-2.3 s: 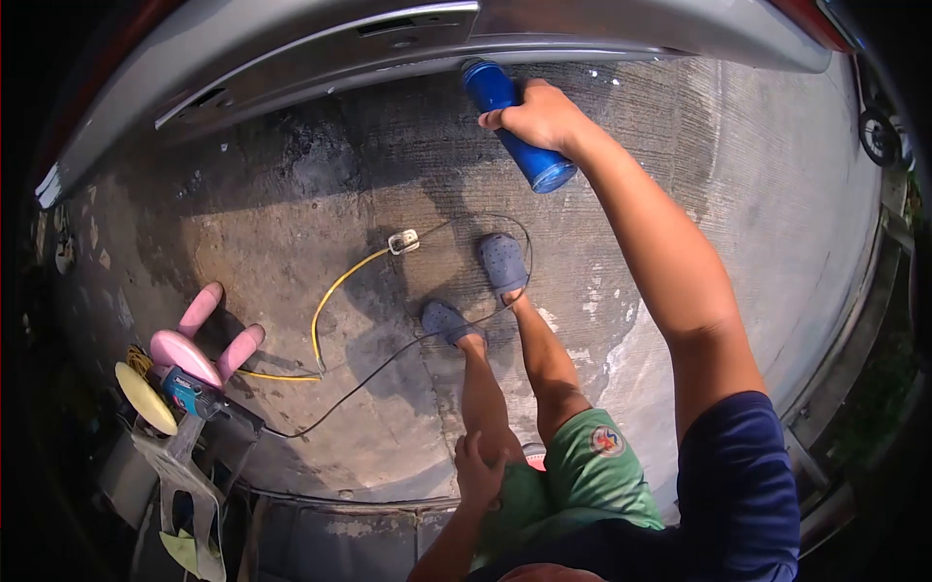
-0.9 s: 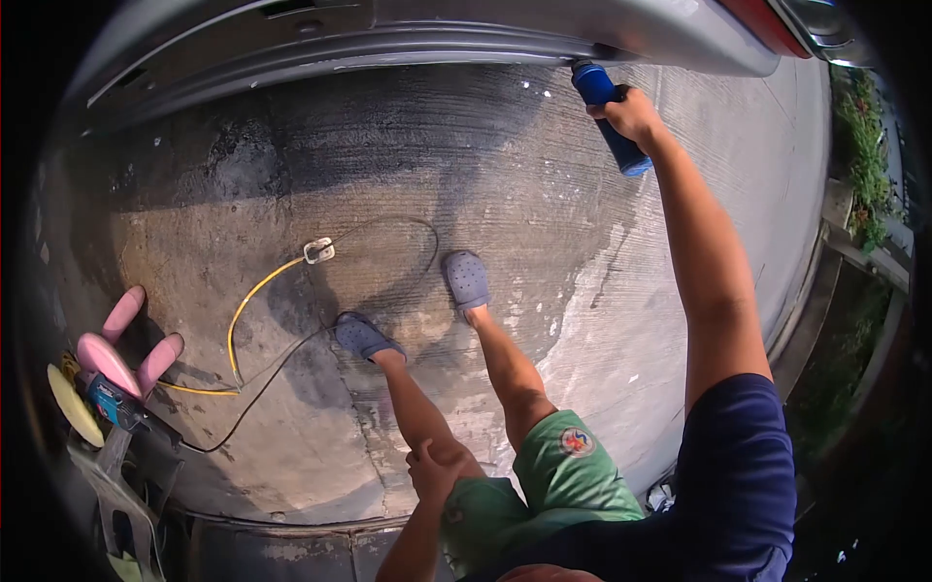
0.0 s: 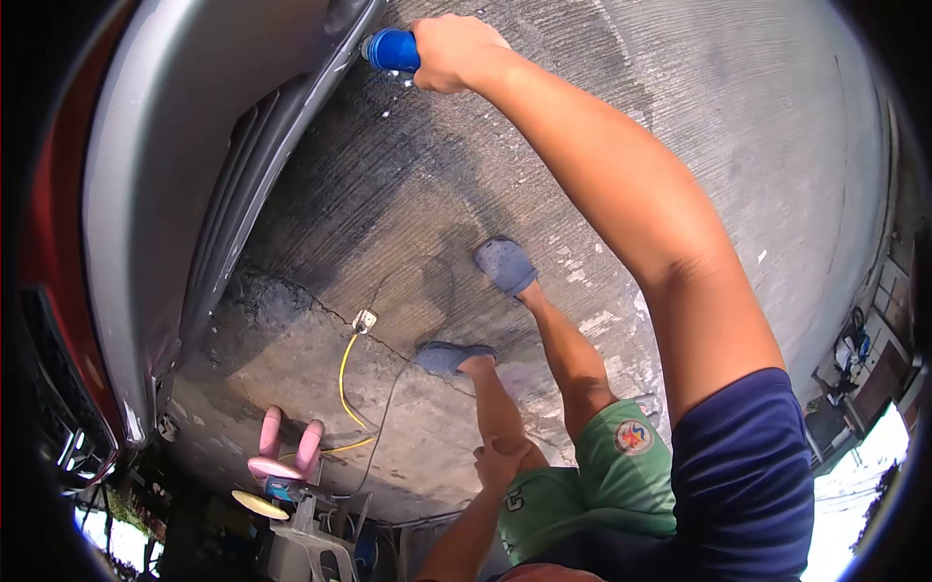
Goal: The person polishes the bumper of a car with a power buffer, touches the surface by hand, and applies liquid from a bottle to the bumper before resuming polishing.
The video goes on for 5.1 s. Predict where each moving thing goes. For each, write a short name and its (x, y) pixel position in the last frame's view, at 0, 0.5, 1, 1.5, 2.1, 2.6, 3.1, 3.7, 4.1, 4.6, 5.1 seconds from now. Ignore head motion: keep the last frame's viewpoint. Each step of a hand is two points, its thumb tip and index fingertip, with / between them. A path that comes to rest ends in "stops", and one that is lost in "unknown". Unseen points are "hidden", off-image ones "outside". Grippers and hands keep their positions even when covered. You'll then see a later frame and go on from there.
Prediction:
blue squeeze bottle: (415, 52) (458, 175) (238, 388) (416, 65) hidden hidden hidden (689, 118) hidden outside outside
left hand: (529, 446)/(493, 437) (525, 450)/(491, 440) (510, 458)/(484, 449) (521, 447)/(493, 441) (552, 490)/(483, 453) (514, 490)/(503, 496) (683, 327)/(570, 286) (654, 331)/(553, 344) (641, 439)/(598, 421) (551, 510)/(555, 512) (495, 515)/(487, 512)
right hand: (426, 76)/(431, 54) (422, 207)/(441, 140) (219, 437)/(209, 371) (273, 172)/(371, 20) unknown

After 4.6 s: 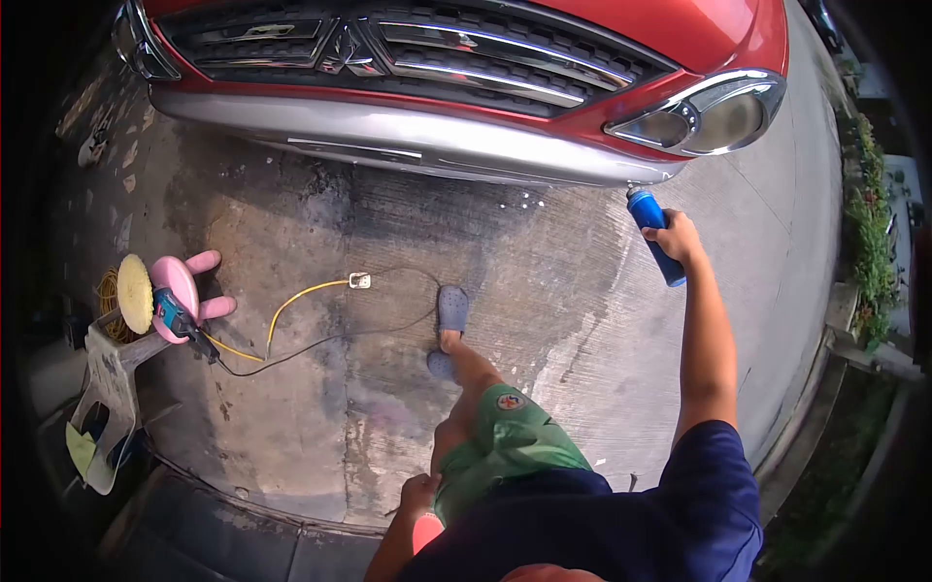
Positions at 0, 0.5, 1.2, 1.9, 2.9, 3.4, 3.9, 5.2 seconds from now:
blue squeeze bottle: (657, 236) (651, 234) (288, 356) (216, 384) stops
teal power buffer with yellow pad: (169, 313) (169, 313) (169, 313) (167, 318) (321, 278) (382, 222) (514, 242) (374, 218)
left hand: (441, 475)/(433, 486) (398, 456)/(387, 453) (268, 382)/(254, 369) (213, 381)/(210, 391) (310, 274)/(328, 268) (367, 211)/(383, 210) (518, 242)/(511, 236) (344, 219)/(369, 203)
right hand: (648, 232)/(660, 220) (633, 229)/(655, 222) (283, 375)/(275, 345) (194, 353)/(195, 343) (337, 337)/(357, 321) (415, 273)/(427, 252) (535, 296)/(540, 272) (426, 250)/(425, 219)

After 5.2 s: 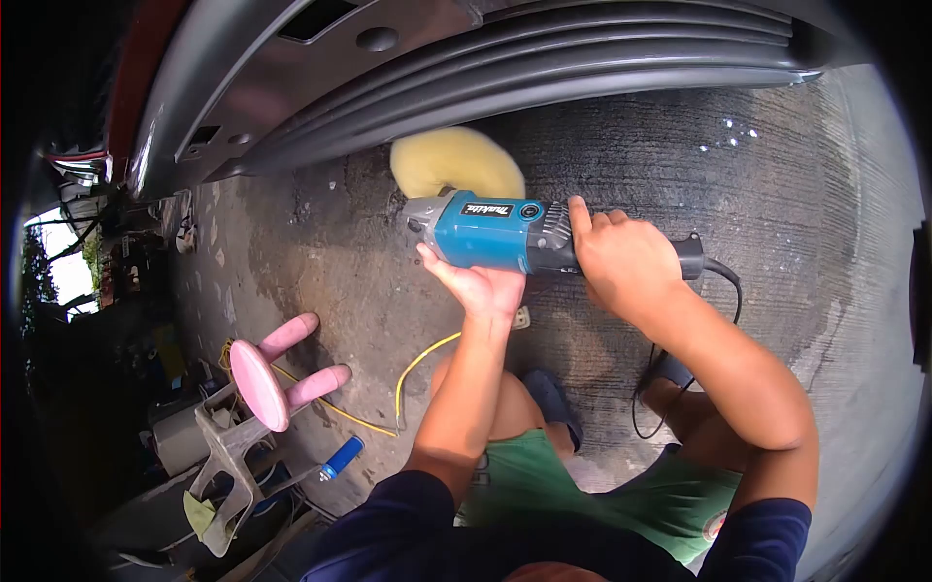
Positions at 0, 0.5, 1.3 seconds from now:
teal power buffer with yellow pad: (478, 226) (563, 260) (418, 243)
left hand: (415, 245)/(462, 199) (523, 232)/(582, 208) (387, 234)/(426, 199)
right hand: (608, 269)/(587, 199) (713, 310)/(708, 242) (548, 255)/(521, 197)

